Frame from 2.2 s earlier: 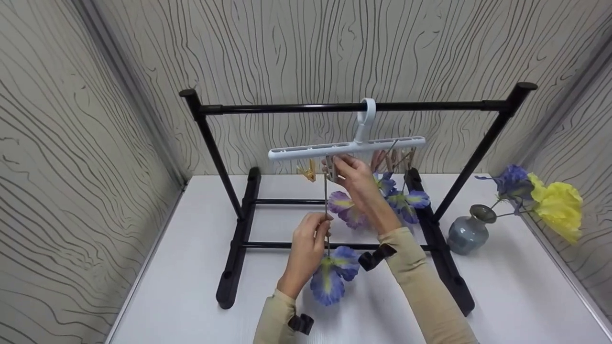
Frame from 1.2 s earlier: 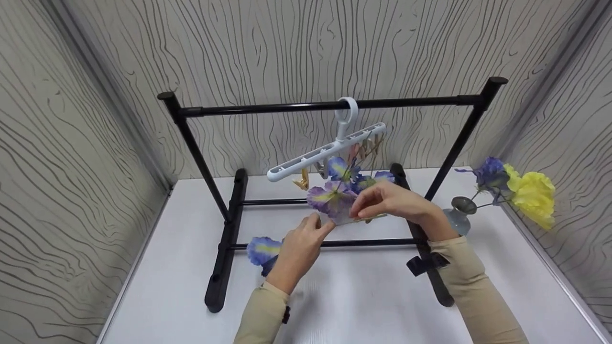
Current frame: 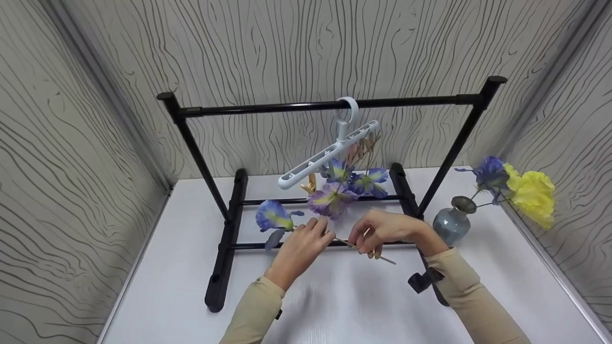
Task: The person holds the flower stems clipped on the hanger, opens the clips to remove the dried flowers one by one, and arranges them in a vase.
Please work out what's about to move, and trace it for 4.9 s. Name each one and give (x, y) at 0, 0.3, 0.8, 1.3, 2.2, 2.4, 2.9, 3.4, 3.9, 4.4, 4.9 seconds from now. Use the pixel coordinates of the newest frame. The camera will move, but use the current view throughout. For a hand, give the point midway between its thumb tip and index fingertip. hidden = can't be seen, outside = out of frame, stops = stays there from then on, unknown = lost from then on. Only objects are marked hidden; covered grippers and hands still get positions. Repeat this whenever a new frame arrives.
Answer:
large blue iris flower: (276, 219) (288, 212) (321, 198) (371, 169) (439, 123) (448, 120) (533, 120) (543, 119) (594, 132) (600, 147) (572, 162)
purple iris flower: (331, 199) (331, 199) (331, 199) (331, 199) (331, 199) (331, 199) (331, 199) (331, 199) (343, 186) (328, 188) (349, 208)
left hand: (331, 242) (333, 240) (336, 233) (329, 222) (327, 223) (330, 216) (341, 201) (344, 189) (351, 188) (352, 188) (354, 196)
right hand: (362, 258) (375, 259) (408, 250) (434, 244) (453, 217) (459, 218) (475, 212) (494, 195) (505, 193) (508, 199) (491, 206)

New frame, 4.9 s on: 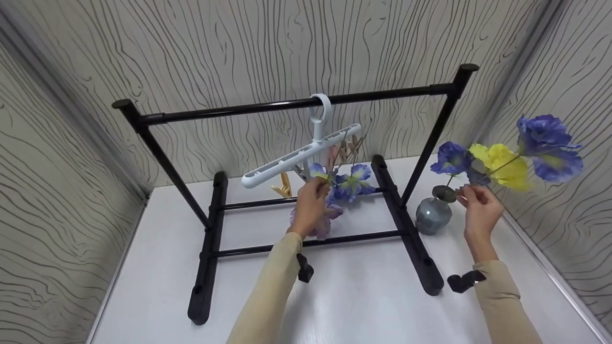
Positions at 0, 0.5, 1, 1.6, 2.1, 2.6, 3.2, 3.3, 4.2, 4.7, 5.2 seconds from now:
large blue iris flower: (545, 148) (532, 176) (504, 179) stops
purple iris flower: (322, 220) (322, 229) (325, 232) (326, 236) (318, 242) (321, 250) (323, 254) (323, 255) (317, 258) (308, 269) (244, 242)
left hand: (336, 193) (336, 198) (338, 203) (338, 206) (337, 209) (338, 213) (343, 214) (343, 215) (342, 219) (333, 230) (308, 227)
right hand: (470, 193) (465, 200) (451, 214) (374, 198) (350, 180) (347, 172) (347, 164) (348, 164) (350, 167) (353, 167) (355, 180)

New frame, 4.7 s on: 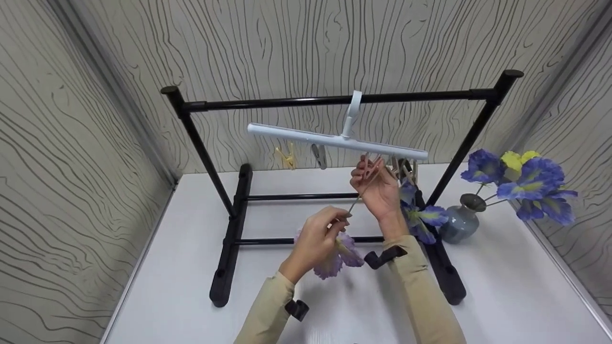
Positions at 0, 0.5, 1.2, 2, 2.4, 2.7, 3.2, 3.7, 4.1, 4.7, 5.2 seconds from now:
purple iris flower: (337, 255) (276, 224) (281, 205) (293, 191) (305, 182) (320, 163) (415, 119) (539, 119) (556, 109) (595, 153) (568, 167)
blue iris flower: (406, 196) (406, 196) (406, 196) (406, 196) (406, 196) (406, 196) (406, 196) (406, 196) (406, 196) (406, 196) (390, 171)
left hand: (355, 227) (330, 222) (329, 225) (340, 225) (347, 227) (353, 229) (351, 230) (350, 214) (355, 194) (370, 183) (382, 183)
right hand: (380, 167) (380, 181) (369, 239) (374, 239) (388, 231) (399, 224) (430, 212) (467, 202) (495, 196) (504, 198) (497, 207)

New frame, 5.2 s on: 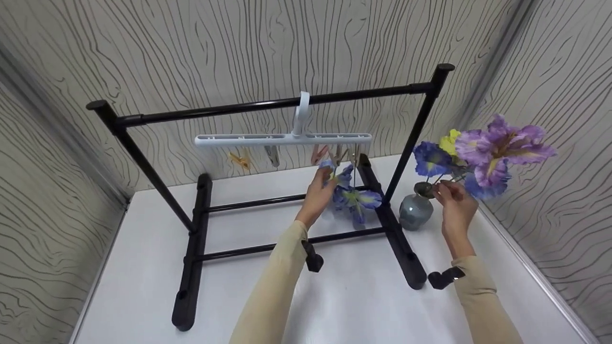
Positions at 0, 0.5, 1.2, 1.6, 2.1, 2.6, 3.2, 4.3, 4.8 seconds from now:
purple iris flower: (500, 150) (508, 172) (506, 208) (497, 213) stops
blue iris flower: (359, 201) (359, 201) (359, 201) (359, 201) (359, 201) (350, 254) (339, 266) (246, 235) (261, 230)
blue iris flower: (338, 176) (344, 179) (349, 198) (346, 204) (344, 209) (336, 201) stops
left hand: (342, 181) (346, 183) (350, 188) (350, 191) (341, 198) (367, 215) (366, 219) (329, 222) (330, 227)
right hand: (447, 192) (450, 197) (440, 204) (396, 215) (373, 180) (363, 179) (361, 177) (362, 187) (352, 236)

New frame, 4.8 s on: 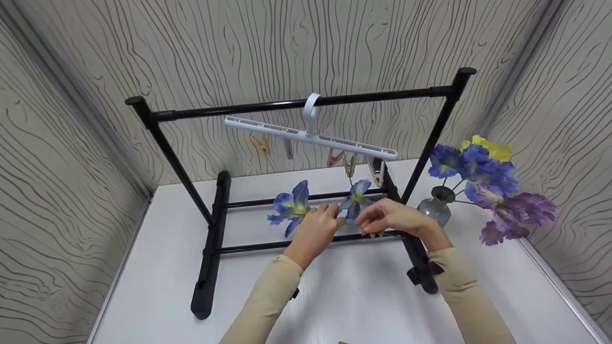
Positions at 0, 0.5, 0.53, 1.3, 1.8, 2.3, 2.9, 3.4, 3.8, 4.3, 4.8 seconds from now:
blue iris flower: (292, 208) (282, 217) (282, 217) (291, 174) (310, 151) (368, 103) (456, 96) (513, 111) (556, 114) (552, 141) (520, 201)
blue iris flower: (356, 198) (356, 198) (356, 198) (356, 198) (362, 198) (379, 217) (372, 224) (371, 224) stops
left hand: (345, 226) (338, 231) (338, 231) (356, 215) (360, 198) (370, 205) (366, 208) stops
right hand: (367, 236) (362, 240) (361, 240) (369, 215) (377, 209) (391, 201) (425, 190) (447, 186) (475, 181) (478, 187) (451, 211)

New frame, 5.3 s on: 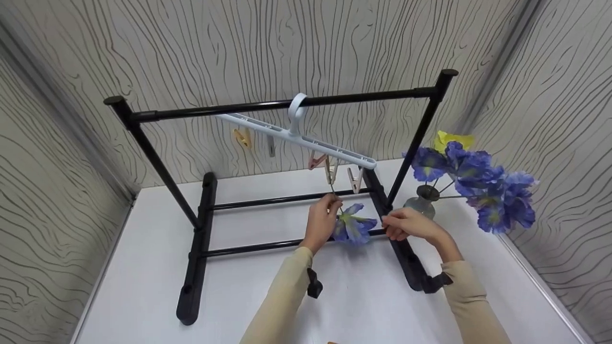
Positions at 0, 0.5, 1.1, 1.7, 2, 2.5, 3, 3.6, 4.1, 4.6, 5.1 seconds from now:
blue iris flower: (353, 225) (354, 231) (354, 238) (349, 238) (349, 237) (350, 239) (322, 235) (255, 208) (248, 204) (251, 193) (266, 184)
left hand: (349, 210) (350, 214) (353, 218) (354, 219) (355, 219) (354, 221) (330, 218) (302, 215) (295, 214) (295, 213) (302, 221)
right hand: (389, 230) (368, 196) (351, 182) (345, 176) (342, 174) (343, 173) (352, 168) (372, 190) (365, 190) (329, 226) (330, 236)

